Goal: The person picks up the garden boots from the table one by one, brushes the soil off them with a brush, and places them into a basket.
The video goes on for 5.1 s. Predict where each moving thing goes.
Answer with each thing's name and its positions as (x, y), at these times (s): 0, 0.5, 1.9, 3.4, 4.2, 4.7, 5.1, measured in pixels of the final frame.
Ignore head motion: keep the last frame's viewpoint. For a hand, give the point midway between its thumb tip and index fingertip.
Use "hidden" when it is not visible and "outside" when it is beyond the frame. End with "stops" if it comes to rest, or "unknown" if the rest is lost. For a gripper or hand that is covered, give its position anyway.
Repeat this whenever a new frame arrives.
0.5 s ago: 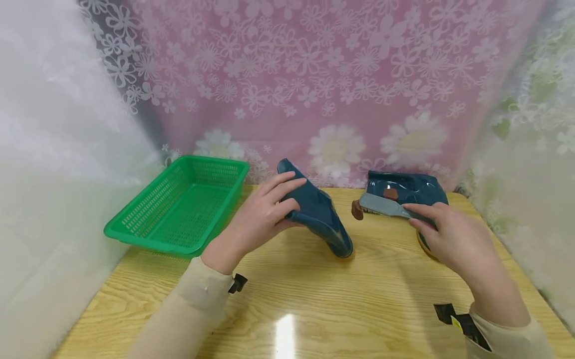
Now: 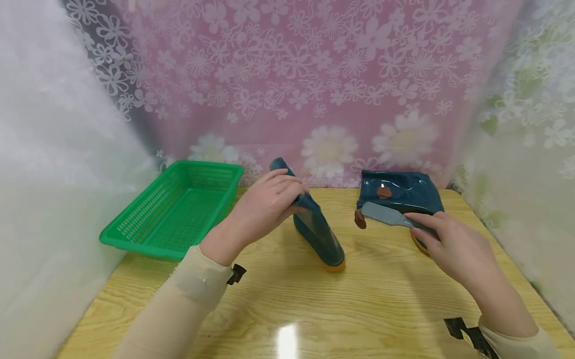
dark teal rubber boot: (314, 221) (319, 222) (329, 209) (326, 215) (303, 221) (295, 223) (295, 224)
gray cleaning brush: (395, 217) (403, 222) (415, 238) (419, 242) (418, 245) stops
left hand: (308, 205) (316, 188) (347, 177) (346, 152) (299, 171) (277, 193) (276, 214)
right hand: (411, 223) (421, 229) (430, 243) (436, 247) (433, 251) (430, 250) (429, 249)

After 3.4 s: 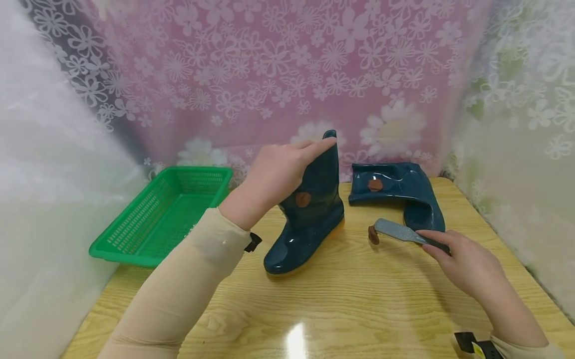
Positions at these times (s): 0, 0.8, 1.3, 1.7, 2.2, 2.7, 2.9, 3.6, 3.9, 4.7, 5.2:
dark teal rubber boot: (309, 214) (290, 221) (283, 223) (283, 224) (283, 224) (283, 224) (286, 223) (304, 221) (306, 223) (311, 222) (297, 224)
left hand: (326, 149) (283, 171) (263, 193) (264, 215) (251, 213) (256, 215) (259, 212) (279, 207) (285, 207) (288, 187) (278, 186)

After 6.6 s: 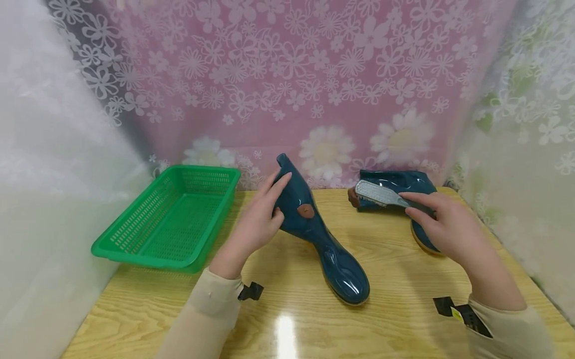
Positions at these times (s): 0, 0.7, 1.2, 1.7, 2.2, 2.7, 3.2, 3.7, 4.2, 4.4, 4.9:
gray cleaning brush: (391, 197) (374, 196) (364, 196) (355, 198) (343, 208) (347, 213) (357, 211) (367, 204) (364, 193) (339, 200) (339, 208)
left hand: (292, 189) (304, 183) stops
right hand: (407, 202) (390, 200) (379, 200) (373, 204) (362, 212) (364, 216) (375, 214) (385, 209) (384, 198) (358, 206) (358, 213)

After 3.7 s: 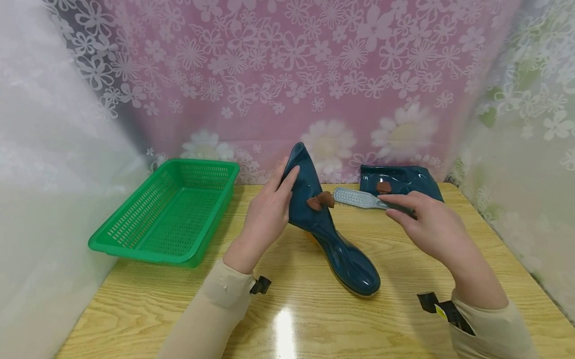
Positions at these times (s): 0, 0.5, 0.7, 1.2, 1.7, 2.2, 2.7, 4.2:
gray cleaning brush: (368, 200) (366, 189) (340, 196) (340, 204) (349, 204) (349, 196) (336, 204) (349, 201)
right hand: (387, 205) (386, 194) (360, 202) (359, 209) (370, 208) (372, 198) (356, 210) (369, 205)

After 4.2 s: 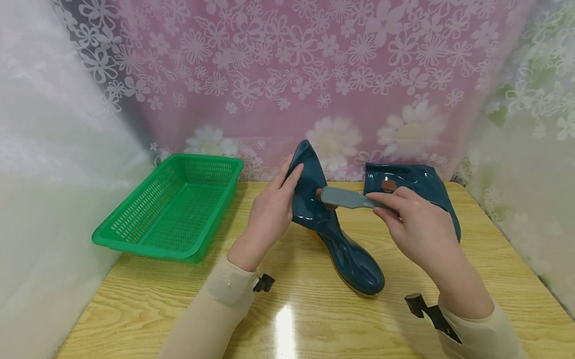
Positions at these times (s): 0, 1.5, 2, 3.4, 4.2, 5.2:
gray cleaning brush: (355, 200) (356, 194) (351, 191) (360, 194) (360, 190) (386, 205)
right hand: (375, 205) (376, 200) (374, 197) (379, 201) (379, 198) (404, 213)

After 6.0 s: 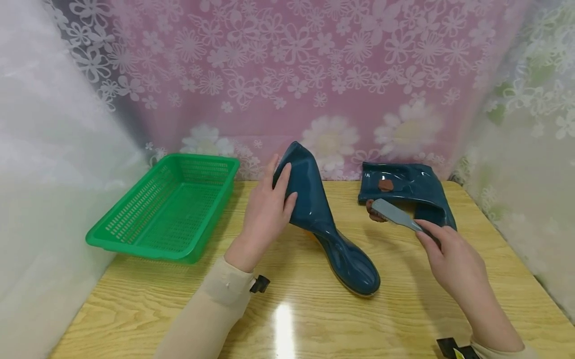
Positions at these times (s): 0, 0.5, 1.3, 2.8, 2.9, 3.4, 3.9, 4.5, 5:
dark teal rubber boot: (321, 221) (322, 221) (324, 222) (327, 225) (327, 226) (308, 204) (270, 179) (198, 165) (173, 182)
left hand: (299, 178) (300, 183) (324, 194) (341, 204) (340, 205) (322, 180) (280, 148) (210, 137) (187, 156)
right hand: (422, 226) (425, 229) (425, 231) (424, 233) (424, 233) (423, 233) (420, 236) stops

